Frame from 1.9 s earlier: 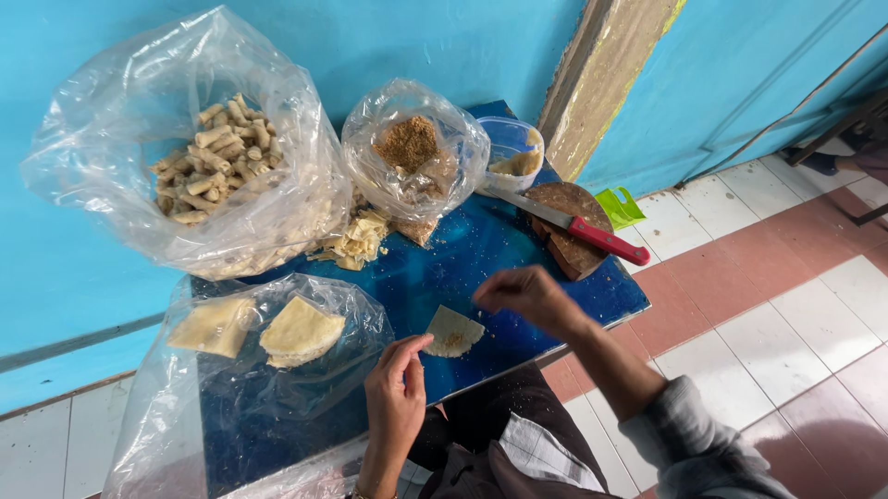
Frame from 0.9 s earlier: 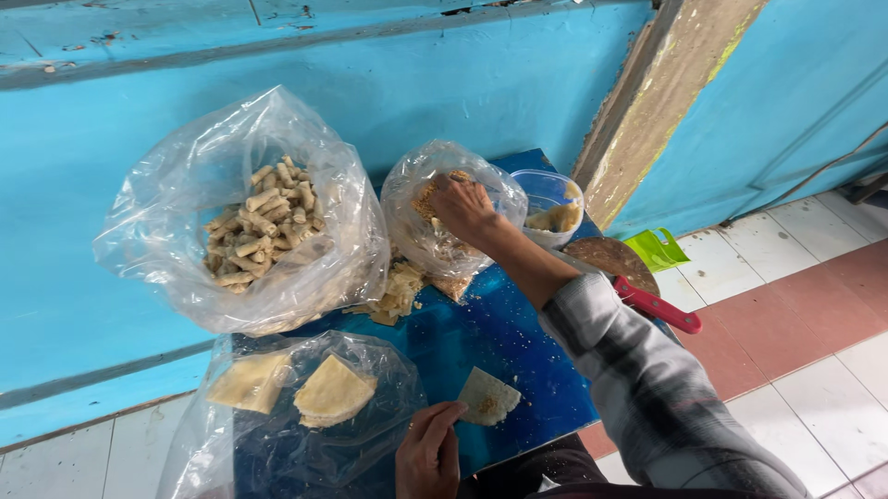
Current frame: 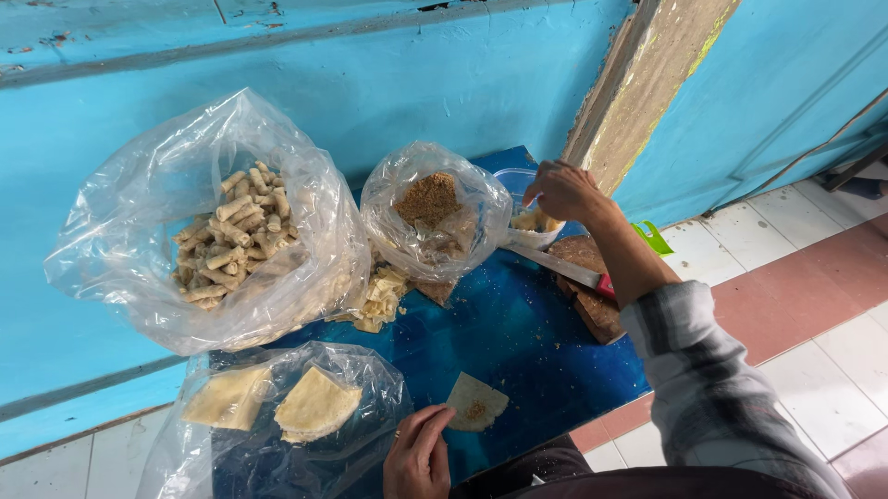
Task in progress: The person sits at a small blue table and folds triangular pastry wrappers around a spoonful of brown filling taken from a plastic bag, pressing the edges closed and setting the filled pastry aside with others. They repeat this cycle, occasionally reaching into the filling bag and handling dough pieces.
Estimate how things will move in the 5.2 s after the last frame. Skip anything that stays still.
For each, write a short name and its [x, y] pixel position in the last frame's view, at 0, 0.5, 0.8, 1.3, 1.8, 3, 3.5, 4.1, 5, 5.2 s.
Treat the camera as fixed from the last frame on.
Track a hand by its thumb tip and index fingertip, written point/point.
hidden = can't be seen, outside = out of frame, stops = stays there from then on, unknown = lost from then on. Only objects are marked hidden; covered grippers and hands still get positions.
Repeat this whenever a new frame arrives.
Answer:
left hand: [434, 433]/[448, 413] [440, 438]/[451, 417] [440, 438]/[451, 416] [445, 449]/[450, 418] [455, 451]/[454, 416] [449, 428]/[444, 431] [475, 434]/[473, 419] [466, 416]/[465, 412] [470, 409]/[462, 407] [466, 403]/[463, 397]
right hand: [543, 199]/[524, 206] [542, 225]/[528, 228] [537, 227]/[549, 229] [534, 348]/[498, 351] [506, 399]/[466, 386] [502, 420]/[511, 404] [493, 440]/[488, 418] [478, 421]/[482, 405] [483, 412]/[482, 401] [476, 397]/[480, 395]

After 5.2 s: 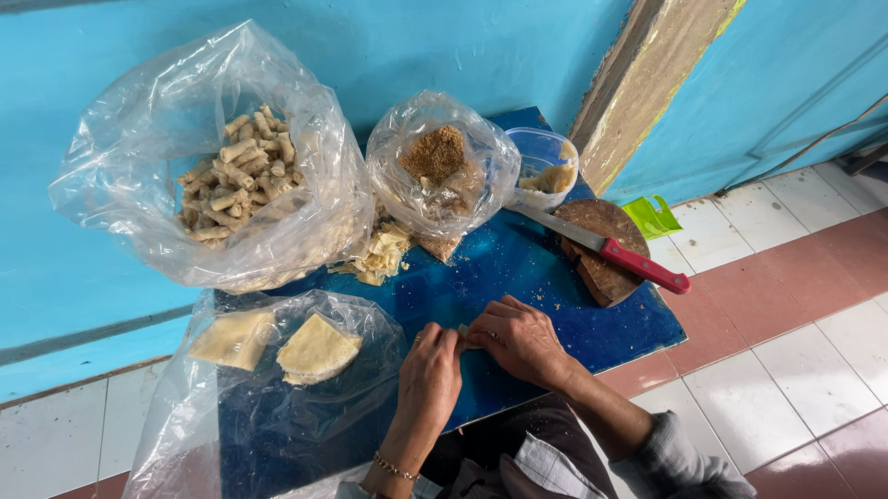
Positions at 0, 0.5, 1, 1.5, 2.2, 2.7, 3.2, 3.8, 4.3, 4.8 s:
thin triangular pastry wrapper: [463, 340] [459, 341] [460, 324] [405, 333] hidden hidden hidden hidden hidden hidden
thin triangular pastry wrapper: hidden hidden hidden hidden [311, 341] [335, 287] [459, 354] [468, 354] stops
left hand: [459, 347]/[457, 341] [460, 340]/[456, 335] [453, 339]/[455, 323] [393, 374]/[381, 353] [296, 387]/[288, 377] [327, 383]/[315, 364] [439, 386]/[436, 366] [453, 376]/[453, 360] [455, 380]/[456, 359] [460, 389]/[456, 371]
right hand: [469, 341]/[473, 339] [469, 337]/[467, 336] [472, 334]/[465, 315] [422, 338]/[416, 329] [318, 361]/[315, 355] [333, 282]/[329, 285] [490, 383]/[468, 373] [548, 175]/[546, 174] [565, 171]/[546, 164] [493, 352]/[463, 338]

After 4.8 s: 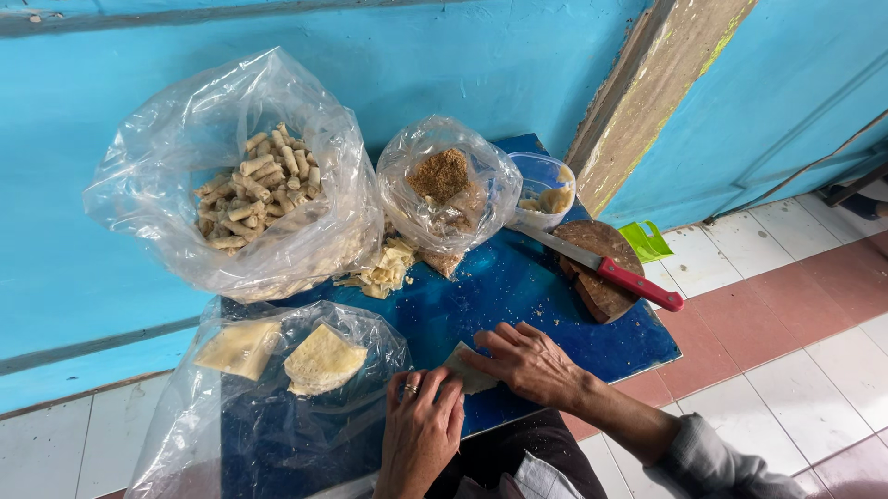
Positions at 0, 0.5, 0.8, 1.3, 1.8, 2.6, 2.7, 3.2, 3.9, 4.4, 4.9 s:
left hand: [461, 399]/[457, 382] [459, 400]/[456, 380] [458, 402]/[457, 386] [451, 400]/[450, 381] [440, 378]/[429, 372] [438, 372]/[432, 367] [438, 370]/[429, 359] [437, 384]/[431, 365] stops
right hand: [493, 364]/[464, 350] [496, 357]/[458, 341] [485, 220]/[474, 204] [433, 201]/[427, 175] [440, 174]/[429, 165] [432, 174]/[423, 167] [434, 187]/[430, 193] [459, 182]/[451, 184] [452, 194]/[451, 200] [456, 176]/[448, 176] [469, 184]/[464, 180]

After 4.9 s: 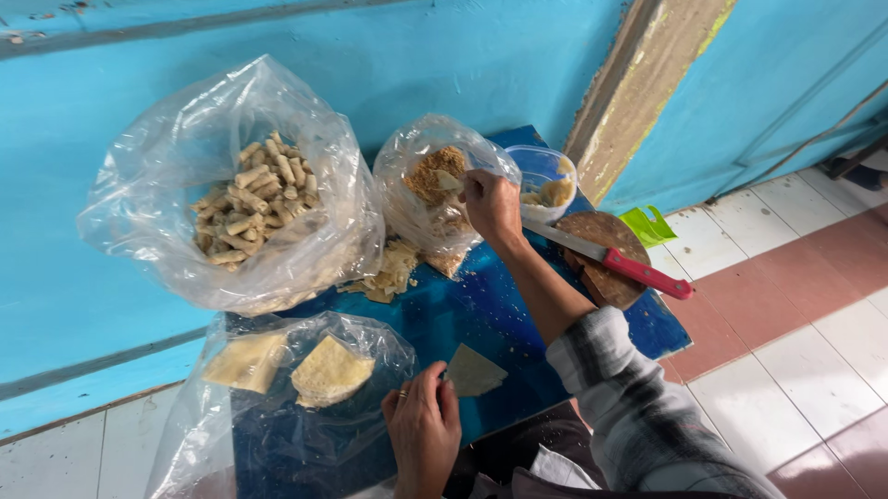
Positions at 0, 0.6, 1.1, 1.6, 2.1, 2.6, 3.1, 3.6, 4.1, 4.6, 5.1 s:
small clear plastic spoon: [452, 183] [492, 337] [485, 373] [496, 374] [470, 176] [440, 204] [434, 201] stops
left hand: [449, 385]/[442, 366] [459, 399]/[447, 379] [460, 401]/[453, 380] [470, 399]/[462, 378] [456, 389]/[456, 373] [443, 397]/[433, 385] [447, 406]/[441, 391] [449, 397]/[444, 395] [465, 390]/[460, 375] [461, 384]/[464, 372] [463, 374]/[453, 366]
right hand: [472, 182]/[466, 177] [528, 338]/[513, 329] [533, 388]/[513, 374] [544, 400]/[525, 378] [496, 188]/[484, 177] [475, 223]/[453, 206] [477, 202]/[467, 186] [499, 379]/[504, 367] [484, 394]/[484, 367] [480, 392]/[468, 374] [480, 392]/[471, 378]

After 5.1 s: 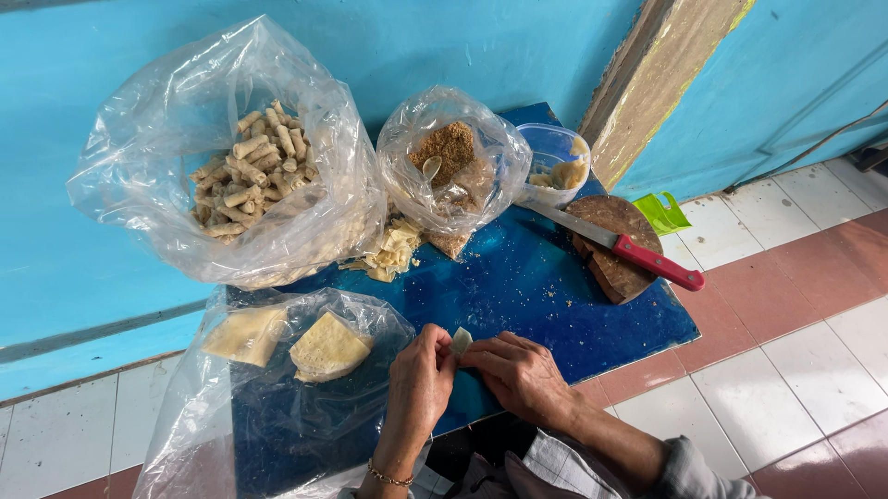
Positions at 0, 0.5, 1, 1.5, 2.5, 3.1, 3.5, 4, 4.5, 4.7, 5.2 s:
left hand: [456, 355]/[446, 347] [452, 350]/[451, 351] [460, 356]/[459, 348] [462, 341]/[461, 334] [459, 349]/[457, 343] [326, 390]/[327, 389] [304, 379]/[286, 371] [309, 378]/[288, 369] [330, 373]/[286, 366] [329, 372]/[286, 368] [312, 371]/[291, 372]
right hand: [472, 375]/[463, 360] [464, 354]/[478, 345] [471, 344]/[476, 339] [472, 348]/[471, 340] [477, 351]/[476, 342] [387, 321]/[374, 317] [304, 361]/[288, 347] [324, 373]/[325, 360] [330, 352]/[320, 342] [326, 354]/[326, 343] [338, 368]/[332, 358]

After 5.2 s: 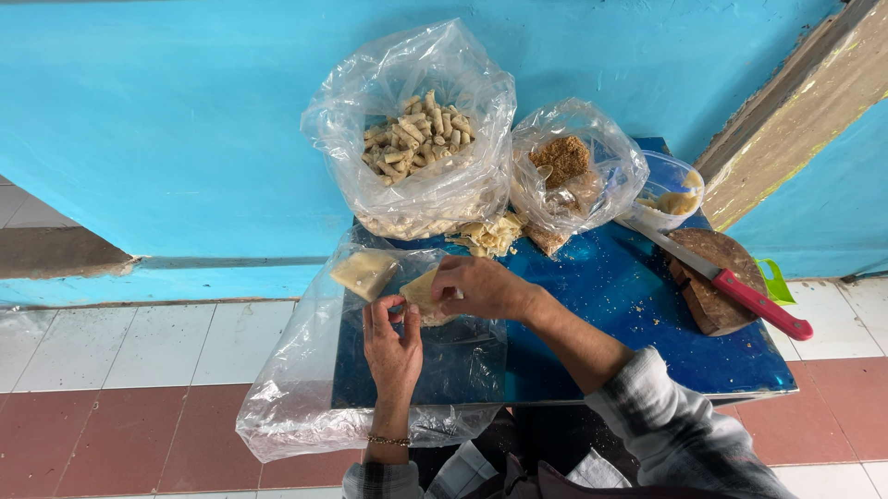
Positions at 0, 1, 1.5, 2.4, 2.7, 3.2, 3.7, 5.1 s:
thin triangular pastry wrapper: [423, 290] [425, 291] [426, 289] [454, 246] [536, 296] [550, 336] stops
left hand: [419, 305]/[401, 303] [431, 305]/[406, 300] [433, 303]/[407, 298] [436, 306]/[409, 299] [436, 305]/[411, 297] [556, 362]/[553, 342] stops
right hand: [442, 307]/[439, 298] [440, 294]/[440, 289] [440, 290]/[439, 284] [470, 238]/[461, 241] [570, 311]/[554, 303] [676, 270]/[659, 256] [628, 230]/[649, 211] [581, 334]/[550, 313]

